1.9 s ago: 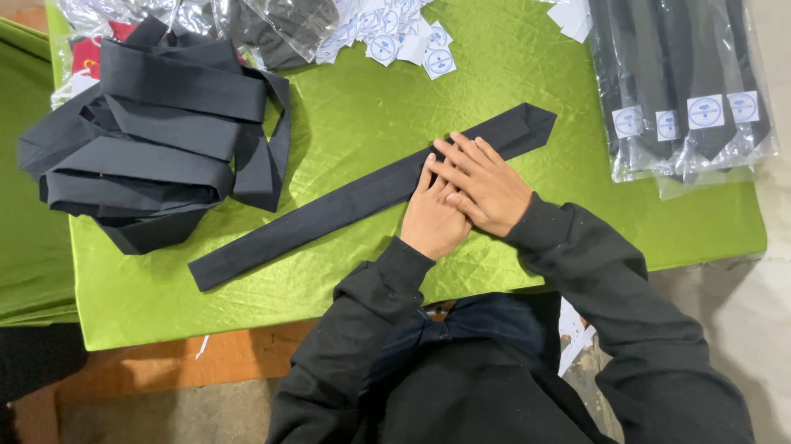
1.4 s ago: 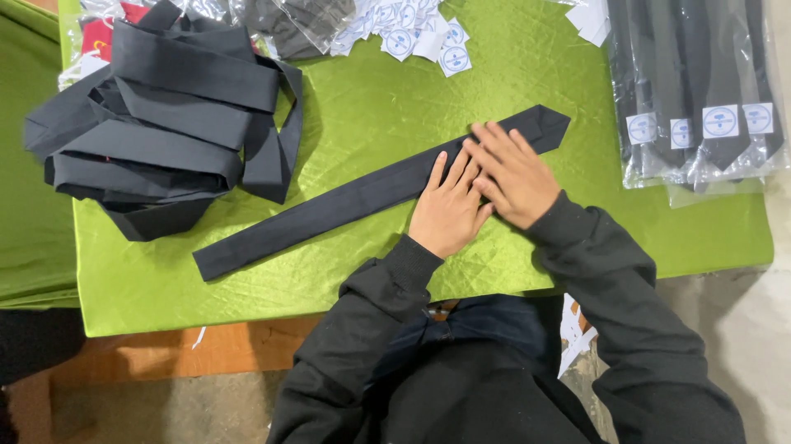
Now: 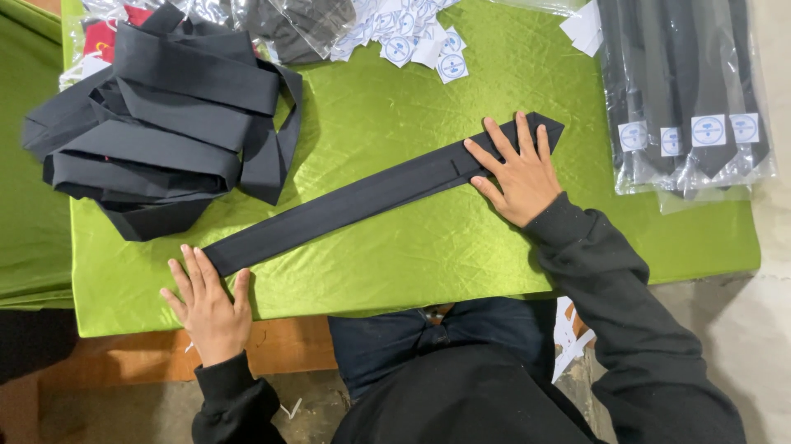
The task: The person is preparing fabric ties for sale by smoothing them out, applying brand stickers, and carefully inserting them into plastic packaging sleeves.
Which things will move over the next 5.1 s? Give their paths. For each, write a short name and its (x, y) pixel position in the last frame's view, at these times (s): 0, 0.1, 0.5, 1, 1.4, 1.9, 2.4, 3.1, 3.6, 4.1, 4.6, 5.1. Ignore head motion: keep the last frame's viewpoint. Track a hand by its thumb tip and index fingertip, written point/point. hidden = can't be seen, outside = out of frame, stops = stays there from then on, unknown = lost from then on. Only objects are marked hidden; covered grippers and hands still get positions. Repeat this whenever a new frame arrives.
left hand: (247, 272)/(194, 249) (247, 270)/(198, 249) (253, 259)/(184, 242) (454, 211)/(427, 164) (291, 264)/(246, 234) (273, 266)/(215, 248) (326, 238)/(265, 199) (478, 201)/(476, 153) (478, 203)/(474, 154) (351, 235)/(320, 199) (266, 267)/(211, 246) (266, 268)/(204, 249)
right hand: (472, 180)/(467, 141) (473, 179)/(466, 144) (467, 185)/(467, 137) (450, 192)/(441, 151) (452, 192)/(444, 153) (453, 192)/(445, 153) (448, 194)/(443, 148) (465, 181)/(459, 143) (473, 183)/(463, 144) (498, 159)/(507, 117) stops

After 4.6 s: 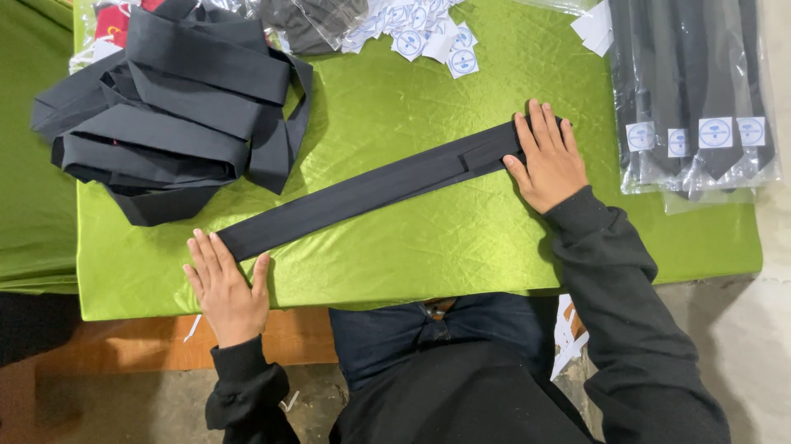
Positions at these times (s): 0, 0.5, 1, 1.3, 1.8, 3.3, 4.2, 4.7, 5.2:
left hand: (269, 256)/(215, 234) (269, 257)/(208, 236) (266, 255)/(190, 242) (373, 220)/(314, 175) (403, 213)/(372, 172) (291, 244)/(258, 214) (272, 251)/(226, 223) stops
right hand: (504, 157)/(516, 115) (504, 159)/(516, 117) (502, 159)/(516, 116) (436, 193)/(435, 144) (429, 192)/(423, 151) (411, 208)/(417, 159) (623, 129)/(645, 94) (498, 175)/(493, 132) (588, 126)/(604, 97)

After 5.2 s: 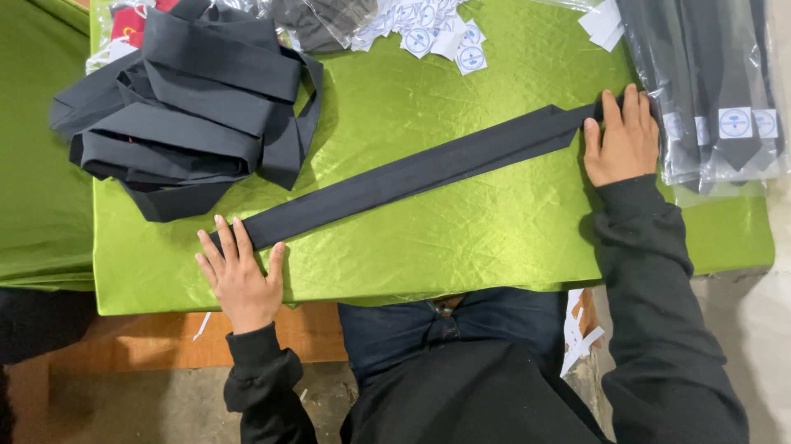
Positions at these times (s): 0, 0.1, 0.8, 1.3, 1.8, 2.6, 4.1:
dark gray necktie: (399, 180) (399, 179) (395, 180) (393, 180) (393, 179) (447, 165) (459, 171)
left hand: (281, 246)/(235, 218) (281, 246)/(235, 218) (283, 243)/(237, 221) (263, 242)/(214, 219) (212, 240)/(209, 252) (344, 227)/(334, 196) (392, 237)/(392, 205)
right hand: (593, 121)/(609, 92) (595, 118)/(608, 93) (528, 166)/(509, 128) (550, 143)/(530, 142) (609, 123)/(590, 115) (435, 177)/(435, 163) (510, 116)/(513, 100)

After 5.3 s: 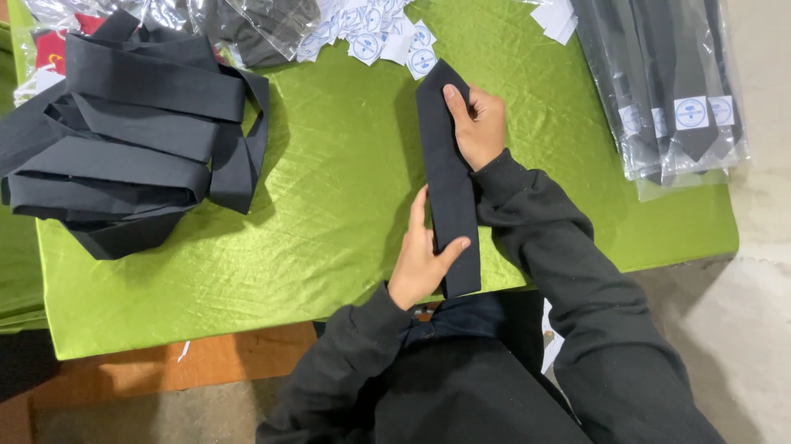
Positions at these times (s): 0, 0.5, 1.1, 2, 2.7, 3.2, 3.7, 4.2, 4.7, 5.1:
clear plastic sleeve: hidden hidden hidden hidden hidden hidden hidden outside (468, 3) (478, 20)
left hand: (465, 238)/(425, 183) (428, 233)/(416, 187) (360, 47)/(342, 52) (419, 93)/(412, 68) (428, 96)/(414, 73) (419, 96)/(416, 80) (398, 88)/(402, 81) (364, 77)/(371, 68) (371, 77)/(377, 70) (372, 74)/(380, 67)
right hand: (451, 87)/(455, 119) (481, 63)/(478, 64) (499, 39)/(491, 59) (438, 97)/(434, 75) (441, 96)/(445, 79) (440, 99)/(440, 99) (452, 83)/(451, 93) (502, 20)/(503, 3) (499, 19)/(501, 30) (504, 0)/(503, 12)

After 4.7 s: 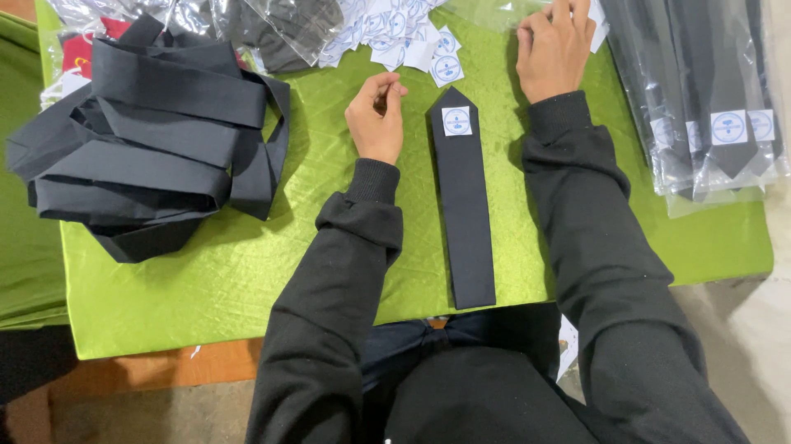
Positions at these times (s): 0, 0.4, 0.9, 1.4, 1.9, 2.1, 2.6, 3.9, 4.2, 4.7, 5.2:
clear plastic sleeve: (494, 11) (507, 30) (446, 47) (418, 40) (426, 41) (429, 46) (431, 49) (435, 60) stops
left hand: (393, 87)/(400, 79) (395, 84)/(403, 77) (437, 88)/(424, 67) (400, 70)/(389, 57) (415, 79)/(391, 54) (416, 79)/(394, 54) (429, 95)/(415, 68) (428, 113)/(422, 69) (431, 117)/(433, 78) (430, 109)/(435, 88) (424, 106)/(433, 98)
right hand: (526, 27)/(528, 38) (534, 10)/(533, 22) (474, 38)/(458, 41) (446, 124)/(477, 109) (447, 126)/(470, 108) (449, 132)/(474, 74) (449, 127)/(478, 69) (450, 120)/(476, 68) (448, 123)/(477, 67) (448, 121)/(477, 68) (456, 114)/(476, 67)

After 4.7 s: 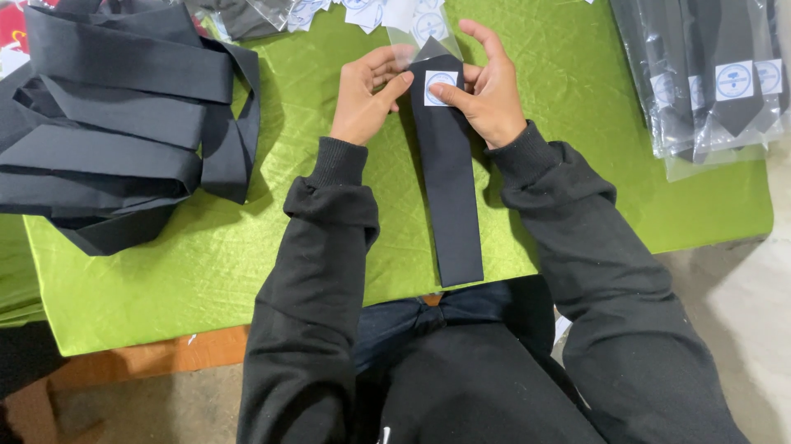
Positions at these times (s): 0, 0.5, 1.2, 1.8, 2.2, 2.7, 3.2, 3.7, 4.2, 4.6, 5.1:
dark gray necktie: (449, 165) (451, 161) (451, 157) (449, 158) (449, 161) (447, 163) (436, 146) (438, 145) (435, 142) (435, 129) (428, 107)
white sticker with blue logo: (440, 89) (446, 82) (447, 80) (443, 87) (440, 84) (435, 87) (417, 73) (419, 68) (415, 66) (414, 53) (408, 19)
left hand: (411, 76)/(415, 51) (405, 72)/(414, 63) (412, 78)/(426, 72) (414, 81)/(428, 77) (408, 97)/(416, 104) (428, 81)/(419, 55) (427, 70)/(419, 49) (414, 57)/(422, 56) (424, 70)/(419, 52) stops
right hand: (431, 88)/(460, 26) (439, 80)/(459, 25) (439, 79)/(461, 27) (431, 86)/(463, 26) (429, 85)/(459, 25) (426, 82)/(465, 18) (425, 99)/(453, 17) (428, 84)/(455, 17) (422, 109)/(455, 14) (422, 109)/(456, 13) (418, 121)/(449, 23)

